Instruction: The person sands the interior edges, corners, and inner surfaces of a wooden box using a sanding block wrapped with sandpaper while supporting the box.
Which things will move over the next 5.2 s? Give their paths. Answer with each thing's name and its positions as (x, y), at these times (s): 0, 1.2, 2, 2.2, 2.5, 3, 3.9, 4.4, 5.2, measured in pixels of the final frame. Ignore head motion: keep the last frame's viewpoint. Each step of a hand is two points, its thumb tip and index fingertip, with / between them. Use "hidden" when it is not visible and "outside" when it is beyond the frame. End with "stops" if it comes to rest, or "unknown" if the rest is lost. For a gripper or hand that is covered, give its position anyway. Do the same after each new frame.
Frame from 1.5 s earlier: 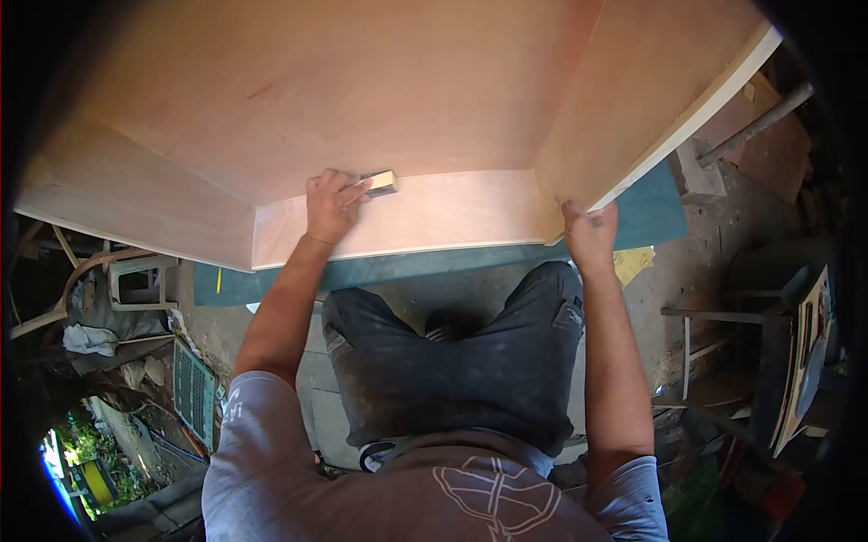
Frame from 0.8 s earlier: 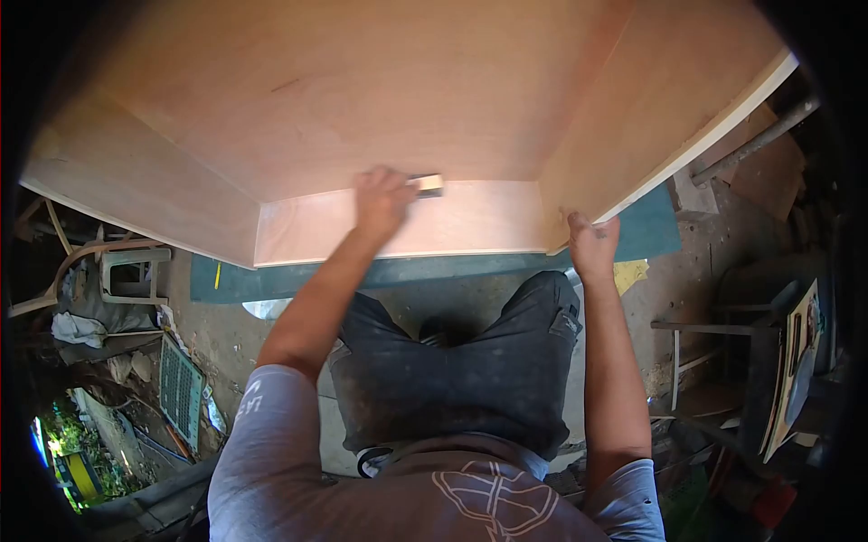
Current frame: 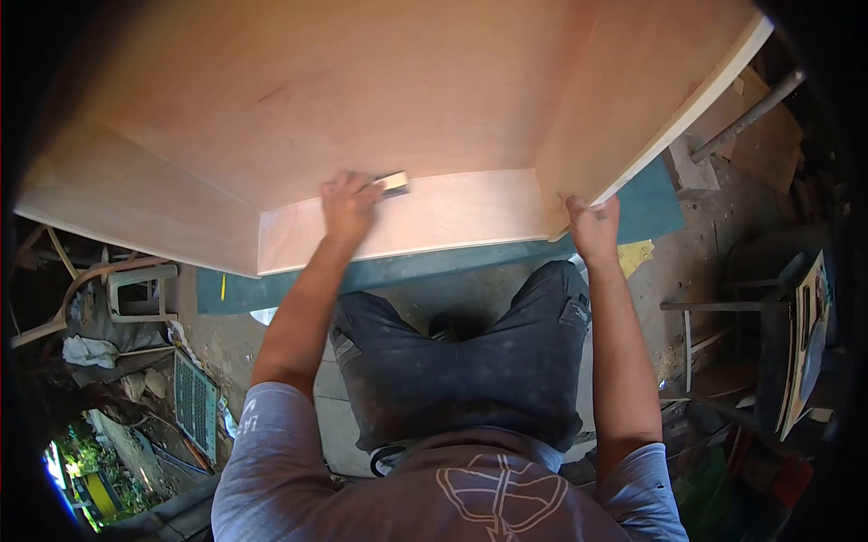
wooden sanding block wrapped with sandpaper: (385, 187) (432, 198) (475, 223) (459, 225) (477, 231) (399, 240) (466, 227) (480, 217) (466, 203)
left hand: (375, 197)/(383, 188) (421, 208)/(432, 189) (461, 231)/(475, 213) (442, 231)/(457, 213) (462, 241)/(477, 222) (391, 255)/(401, 234) (451, 235)/(463, 219) (462, 220)/(480, 208) (90, 209)/(83, 210)
right hand: (570, 194)/(569, 179) (572, 198)/(568, 183) (570, 196)/(569, 179) (571, 193)/(569, 175) (571, 192)/(569, 175) (571, 192)/(571, 175) (573, 198)/(575, 177) (574, 188)/(583, 167) (469, 223)/(467, 183)

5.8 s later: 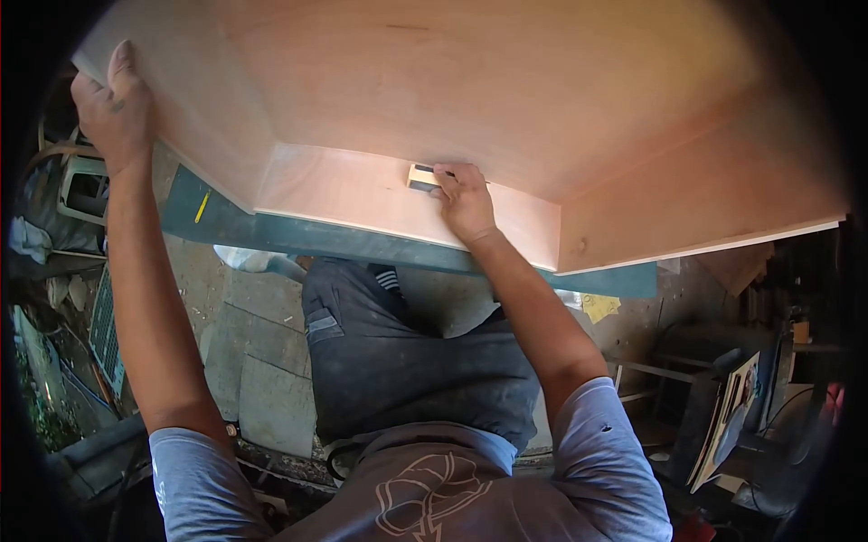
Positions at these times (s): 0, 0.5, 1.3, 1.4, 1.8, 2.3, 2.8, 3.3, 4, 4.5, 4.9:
wooden sanding block wrapped with sandpaper: (430, 179) (411, 173) (498, 188) (454, 176) (496, 189) (508, 193) (499, 188) (512, 191) (484, 196) (496, 221) (519, 235)
right hand: (443, 191)/(440, 169) (422, 179)/(414, 163) (499, 196)/(499, 180) (460, 186)/(460, 170) (502, 197)/(505, 184) (515, 202)/(516, 186) (507, 198)/(507, 185) (520, 197)/(520, 187) (490, 204)/(491, 193) (502, 230)/(503, 211) (523, 244)/(526, 228)

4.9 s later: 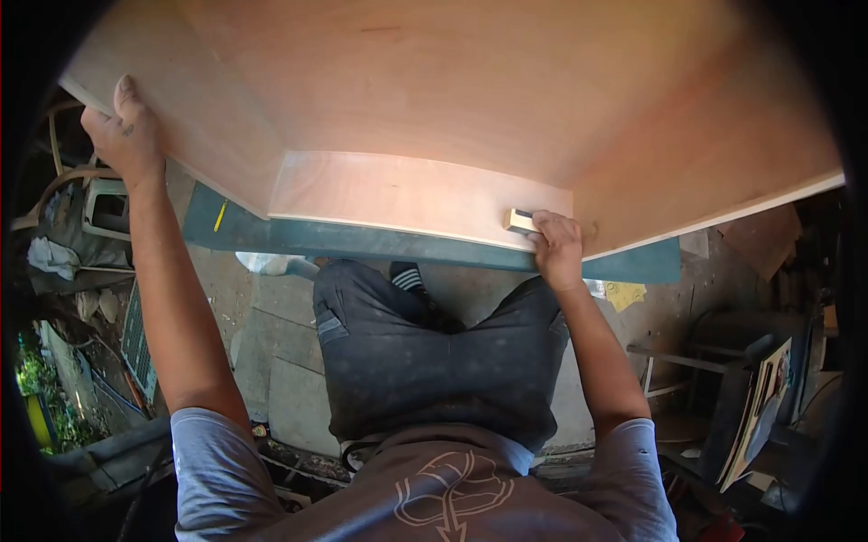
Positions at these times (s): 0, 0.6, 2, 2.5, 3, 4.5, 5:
wooden sanding block wrapped with sandpaper: (526, 222) (496, 225) (522, 222) (523, 203) (518, 193) (408, 222) (348, 214)
left hand: (126, 76)/(108, 95) (126, 81)/(108, 96) (127, 84)/(104, 110) (123, 87)/(106, 104) (127, 83)/(111, 100) (111, 94)/(99, 100) (115, 91)/(99, 100)
right hand: (531, 231)/(533, 214) (508, 236)/(504, 219) (532, 232)/(531, 215) (526, 213)/(526, 198) (524, 204)/(523, 189) (418, 228)/(413, 214) (365, 221)/(358, 208)

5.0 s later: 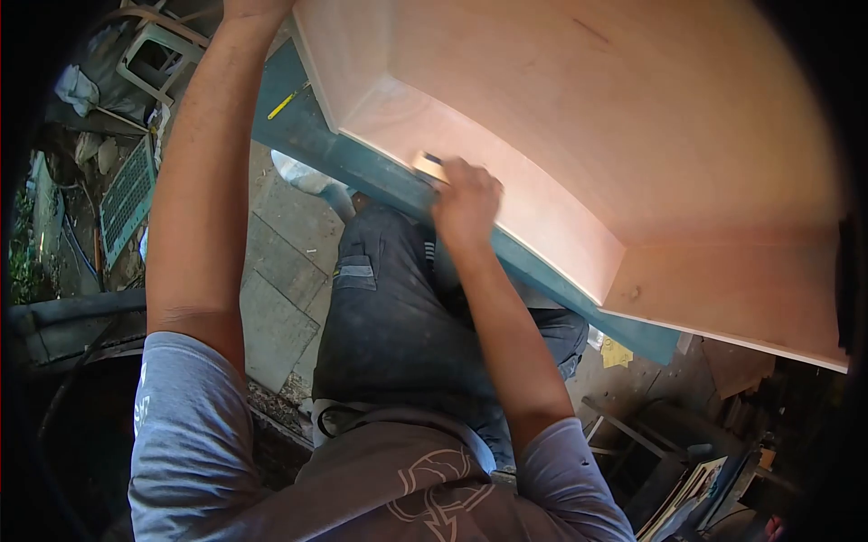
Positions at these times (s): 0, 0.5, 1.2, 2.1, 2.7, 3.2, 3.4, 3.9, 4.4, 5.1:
wooden sanding block wrapped with sandpaper: (435, 171) (407, 153) (370, 130) (359, 129) (353, 125) (359, 123) (392, 146) (381, 151) (355, 130) (369, 143)

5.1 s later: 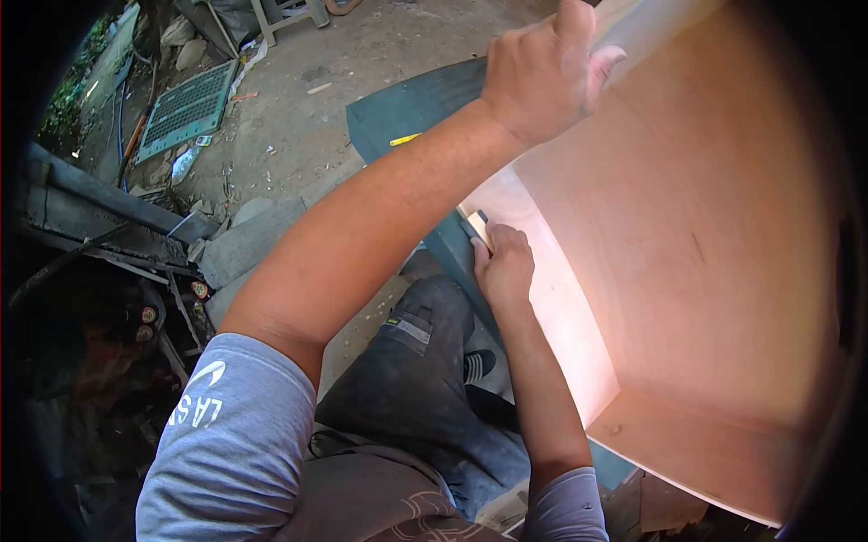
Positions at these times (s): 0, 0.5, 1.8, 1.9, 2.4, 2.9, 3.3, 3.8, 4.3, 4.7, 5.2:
wooden sanding block wrapped with sandpaper: (480, 228) (472, 208) (464, 205) (476, 224) (531, 257) (511, 178) (536, 216) (513, 175) (521, 192) (517, 186) (546, 229)
right hand: (475, 234)/(486, 217) (470, 221)/(482, 204) (465, 220)/(477, 203) (471, 235)/(483, 217) (523, 264)/(535, 249) (513, 192)/(524, 176) (534, 226)/(545, 209) (514, 189)/(520, 174) (521, 200)/(528, 186) (519, 200)/(526, 186) (548, 240)/(555, 229)

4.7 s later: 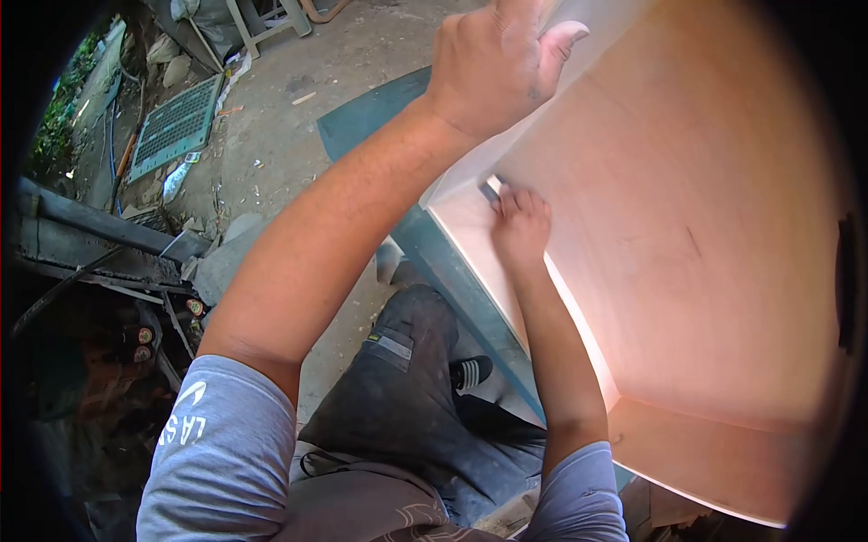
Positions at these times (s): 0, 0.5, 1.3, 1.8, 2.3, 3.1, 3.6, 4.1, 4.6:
wooden sanding block wrapped with sandpaper: (496, 191) (530, 235) (562, 289) (556, 315) (527, 320) (463, 236) (475, 254) (499, 289) (512, 312)
right hand: (499, 207)/(506, 190) (533, 246)/(539, 235) (561, 294)/(565, 287) (550, 320)/(558, 310) (519, 325)/(528, 312) (464, 256)/(473, 241) (479, 273)/(486, 260) (501, 300)/(506, 289) (505, 318)/(511, 305)

